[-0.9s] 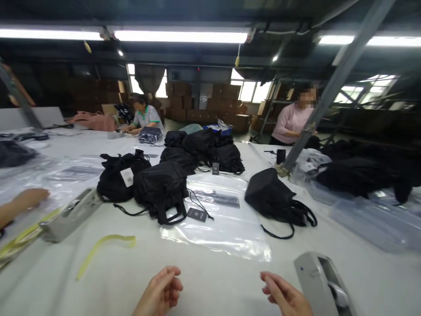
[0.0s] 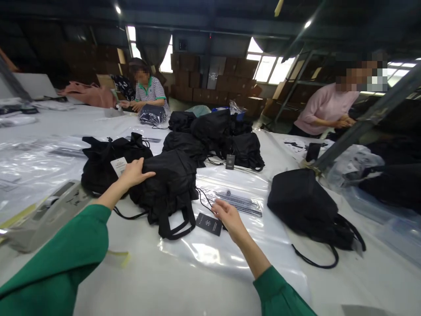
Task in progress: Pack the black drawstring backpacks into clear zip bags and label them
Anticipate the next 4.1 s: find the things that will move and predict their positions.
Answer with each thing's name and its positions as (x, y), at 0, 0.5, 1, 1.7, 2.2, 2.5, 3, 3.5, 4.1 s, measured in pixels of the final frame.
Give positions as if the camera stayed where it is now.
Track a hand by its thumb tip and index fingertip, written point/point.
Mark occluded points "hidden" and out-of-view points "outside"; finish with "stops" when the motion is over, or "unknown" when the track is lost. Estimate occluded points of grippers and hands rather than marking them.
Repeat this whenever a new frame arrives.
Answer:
black drawstring backpack: (166, 180) (164, 176) (164, 178) (165, 189) (164, 191) (161, 193) (157, 185) hidden hidden
left hand: (153, 172)/(144, 160) (177, 221)/(179, 202) (180, 235)/(176, 233) (180, 230)/(175, 234) (161, 212)/(164, 216) (161, 237)/(166, 232) (133, 189)/(131, 193) (205, 197)/(176, 226) outside/(200, 315)
right hand: (213, 204)/(214, 200) (194, 192)/(194, 197) (192, 191)/(193, 197) (197, 194)/(197, 204) (192, 222)/(193, 203) (184, 224)/(175, 215) (187, 206)/(180, 204) outside unknown

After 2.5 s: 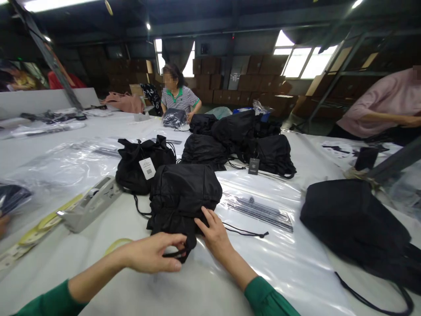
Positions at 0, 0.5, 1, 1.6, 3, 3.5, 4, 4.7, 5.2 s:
black drawstring backpack: (184, 195) (181, 187) hidden hidden hidden outside hidden hidden outside
left hand: (183, 239)/(187, 234) (159, 189)/(158, 193) unknown
right hand: (204, 229)/(195, 218) (208, 210)/(201, 207) unknown

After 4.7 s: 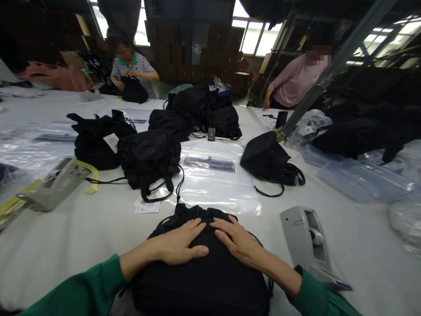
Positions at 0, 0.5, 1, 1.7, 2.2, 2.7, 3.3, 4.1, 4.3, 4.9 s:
black drawstring backpack: (201, 268) (191, 247) (186, 222) (191, 204) (195, 191) stops
black drawstring backpack: (149, 158) (149, 158) (142, 152) stops
clear plastic zip bag: (212, 176) (212, 176) (212, 176) (200, 164) (211, 167) (209, 171) stops
left hand: (207, 250)/(207, 223) (201, 207)/(204, 202) (163, 177)/(172, 178) (200, 180)/(199, 179) (200, 170)/(201, 171) (208, 177)/(205, 164) (199, 172)/(198, 167) (195, 172)/(187, 172) (183, 169)/(180, 169) (162, 151)/(164, 153)
right hand: (216, 233)/(207, 225) (218, 228)/(211, 228) (208, 223)/(203, 220) unknown

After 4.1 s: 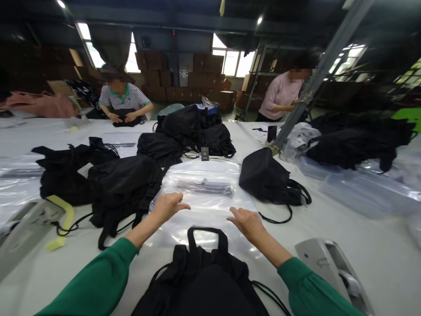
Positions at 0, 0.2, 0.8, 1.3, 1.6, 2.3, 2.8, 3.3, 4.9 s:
black drawstring backpack: (201, 285) (201, 285) (201, 285) (201, 285) (201, 285) outside outside outside outside
clear plastic zip bag: (204, 202) (205, 202) (203, 205) (203, 204) (203, 202) (204, 209) stops
left hand: (188, 205)/(179, 205) (174, 202)/(171, 203) (148, 182)/(152, 184) (158, 194)/(148, 198) (171, 195)/(164, 200) (173, 194)/(172, 198) (198, 210)/(199, 219) (210, 252)/(198, 272) (165, 202)/(159, 201)
right hand: (229, 214)/(232, 213) (242, 209)/(243, 214) (252, 212)/(253, 208) (253, 201)/(260, 207) (236, 213)/(239, 214) (215, 256)/(212, 262) (222, 266)/(217, 270) (218, 262)/(212, 268) (263, 217)/(264, 220)

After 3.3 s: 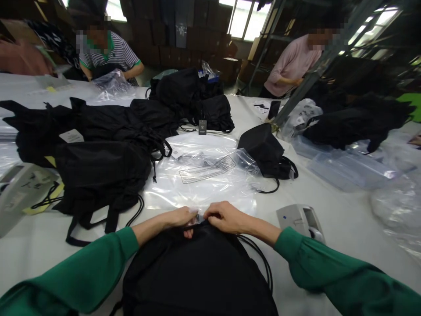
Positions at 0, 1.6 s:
black drawstring backpack: (197, 272) (197, 260)
left hand: (205, 214)/(194, 229) (163, 170)/(157, 170)
right hand: (212, 221)/(207, 226) (256, 186)/(257, 189)

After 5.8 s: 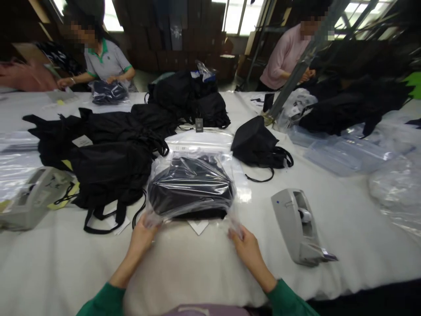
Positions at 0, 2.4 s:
black drawstring backpack: (191, 189) (180, 207)
clear plastic zip bag: (192, 189) (185, 216)
right hand: (233, 233)/(231, 227) (191, 223)/(188, 205)

